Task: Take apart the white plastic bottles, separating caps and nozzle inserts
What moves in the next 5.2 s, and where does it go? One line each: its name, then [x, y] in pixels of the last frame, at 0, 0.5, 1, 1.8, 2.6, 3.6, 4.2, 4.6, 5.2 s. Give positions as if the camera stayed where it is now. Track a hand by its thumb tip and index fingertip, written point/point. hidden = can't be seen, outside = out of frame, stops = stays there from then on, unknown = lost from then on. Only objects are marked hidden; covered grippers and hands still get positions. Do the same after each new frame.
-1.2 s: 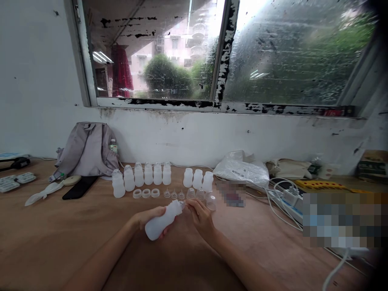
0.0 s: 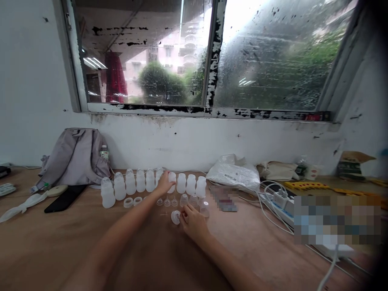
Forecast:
white screw collar ring: [175, 217] [178, 225] [176, 228] [168, 227] [153, 212] [146, 211] stops
clear nozzle insert: [178, 216] [180, 224] [176, 227] [170, 225] [174, 216] [175, 210] stops
left hand: [175, 182]/[172, 173] [176, 182]/[173, 171] [166, 206]/[167, 195] [174, 234]/[174, 221] [155, 217]/[155, 207] [151, 212]/[147, 211] [150, 212]/[147, 210] [148, 212]/[148, 208] [155, 186]/[155, 180]
right hand: [183, 215]/[182, 215] [182, 221]/[181, 218] [175, 223]/[178, 221] [173, 223]/[171, 222] [179, 218]/[174, 216] [180, 214]/[175, 206] [180, 212]/[178, 206] [182, 214]/[177, 215] [181, 214]/[175, 212]

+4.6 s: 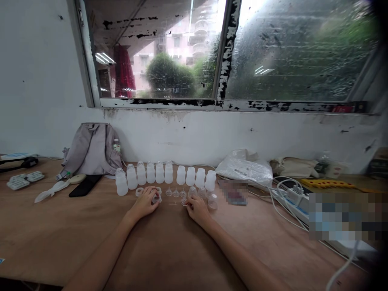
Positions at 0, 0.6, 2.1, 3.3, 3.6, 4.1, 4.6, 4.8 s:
white plastic bottle body: [169, 175] [169, 175] [180, 204] [187, 227] [189, 226] [188, 214] stops
clear plastic dome cap: [169, 163] [169, 163] [188, 191] [199, 204] stops
white screw collar ring: [169, 167] [169, 167] [185, 195] [197, 209] stops
left hand: [158, 201]/[158, 197] [164, 178]/[165, 172] [184, 208]/[183, 187] [194, 213]/[201, 218] [200, 223]/[197, 213] [193, 221]/[191, 202] [194, 216]/[192, 211] [197, 215]/[194, 213]
right hand: [190, 204]/[186, 206] [190, 205]/[184, 203] [189, 199]/[192, 183] [200, 192]/[201, 203] [200, 194]/[200, 204] [196, 194]/[197, 205] [198, 194]/[200, 208] [199, 194]/[202, 208]

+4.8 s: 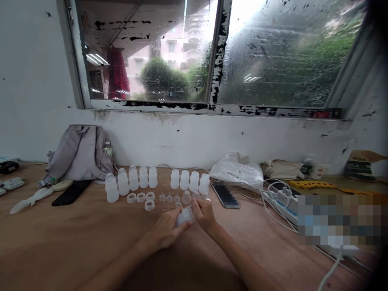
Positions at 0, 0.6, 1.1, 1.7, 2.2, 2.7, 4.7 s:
white plastic bottle body: [183, 217] [175, 237] [167, 239] [163, 216] [173, 210] [166, 227] [166, 177]
clear plastic dome cap: [192, 212] [190, 213] [197, 205] [197, 203] hidden hidden [198, 205]
white screw collar ring: [189, 213] [187, 217] [183, 223] [165, 198] [178, 202] [176, 207] [177, 222]
clear nozzle insert: hidden hidden [189, 218] [166, 191] [181, 198] [181, 202] [179, 220]
left hand: [190, 221]/[187, 219] [189, 222]/[189, 226] [178, 213]/[187, 235] [162, 194]/[172, 203] [178, 218]/[175, 200] [175, 215]/[180, 216] [170, 180]/[165, 173]
right hand: [192, 199]/[196, 213] [193, 199]/[200, 214] [203, 191]/[203, 204] [195, 198]/[196, 197] [183, 203]/[182, 199] [182, 208]/[178, 193] [176, 222]/[177, 215]

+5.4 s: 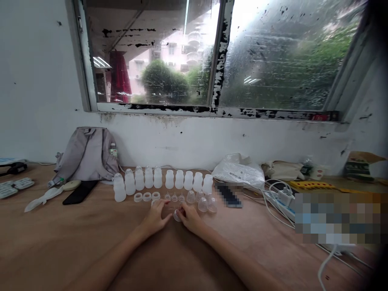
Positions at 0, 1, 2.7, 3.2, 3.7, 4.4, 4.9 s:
white screw collar ring: [177, 216] [144, 203] hidden hidden [146, 206] stops
clear nozzle insert: [178, 213] [175, 205] [176, 204] [176, 204] [176, 204] [176, 204] hidden
white plastic bottle body: [158, 180] [158, 180] [158, 180] [158, 180] [158, 180] [162, 177] [174, 213]
clear plastic dome cap: [158, 168] [158, 168] [158, 168] [158, 168] [158, 168] [160, 164] [177, 193]
white screw collar ring: [158, 172] [158, 172] [158, 172] [158, 172] [158, 172] [161, 169] [176, 199]
left hand: [171, 214]/[172, 202] [148, 204]/[147, 204] [172, 182]/[168, 178] [171, 180]/[169, 177] [167, 185]/[167, 176] [164, 168]/[162, 162] [181, 204]/[175, 189]
right hand: [179, 211]/[178, 213] [175, 203]/[174, 200] [188, 207]/[184, 207] [187, 209]/[184, 209] [185, 209]/[183, 210] [187, 208]/[183, 209] [191, 195]/[187, 193]

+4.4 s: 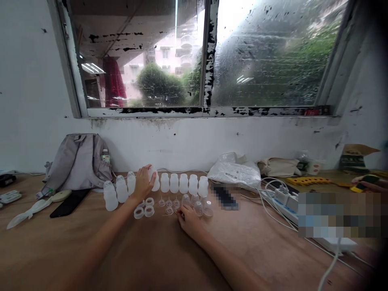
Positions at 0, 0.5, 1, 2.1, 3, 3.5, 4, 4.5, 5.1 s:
white plastic bottle body: [154, 182] [167, 220] [169, 229] [167, 214] [175, 225] [168, 240] [164, 225] [168, 233] [166, 213]
clear plastic dome cap: [151, 169] [169, 199] [181, 200] [187, 204] hidden hidden hidden hidden hidden
white screw collar ring: [152, 174] [169, 204] [178, 208] [171, 206] [177, 214] [179, 218] [171, 205] [178, 212] [185, 203]
clear nozzle insert: hidden hidden hidden [176, 201] hidden hidden [174, 198] [182, 206] [187, 199]
left hand: [155, 173]/[153, 166] [173, 211]/[167, 194] [173, 212]/[181, 219] [171, 217]/[166, 202] [183, 230]/[180, 221] [171, 215]/[185, 233] [163, 206]/[178, 217] [170, 213]/[180, 224] [166, 207]/[173, 205]
right hand: [181, 213]/[178, 215] [184, 200]/[180, 198] [182, 199]/[177, 196] [188, 207]/[187, 199] [176, 207]/[181, 215] [176, 209]/[177, 215] [181, 201]/[180, 206] [182, 199]/[185, 209] [189, 196]/[187, 197]

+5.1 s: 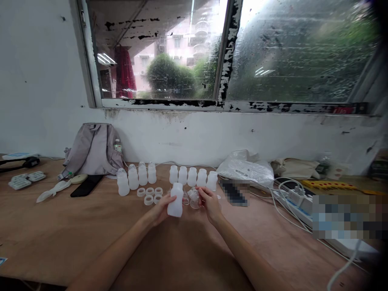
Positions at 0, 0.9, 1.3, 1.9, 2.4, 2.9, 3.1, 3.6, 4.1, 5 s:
white plastic bottle body: [175, 202] [167, 180] [165, 174] stops
white screw collar ring: [193, 195] [182, 213] [180, 211] [169, 215] [136, 200] [139, 199] stops
clear nozzle insert: [196, 192] [183, 212] [181, 210] [174, 214] [179, 207] [183, 200] stops
capped white plastic bottle: [152, 172] [152, 172] [152, 172] [152, 172] [152, 172] [152, 172] [152, 172] [155, 172] [167, 201] [184, 216]
right hand: [199, 188]/[196, 189] [180, 210]/[182, 207] [182, 209]/[182, 209] [181, 214]/[177, 210] [172, 197]/[169, 195] [182, 201]/[177, 198] [192, 200]/[188, 198] [199, 197]/[195, 195] [198, 197]/[194, 195] [191, 204]/[192, 213]

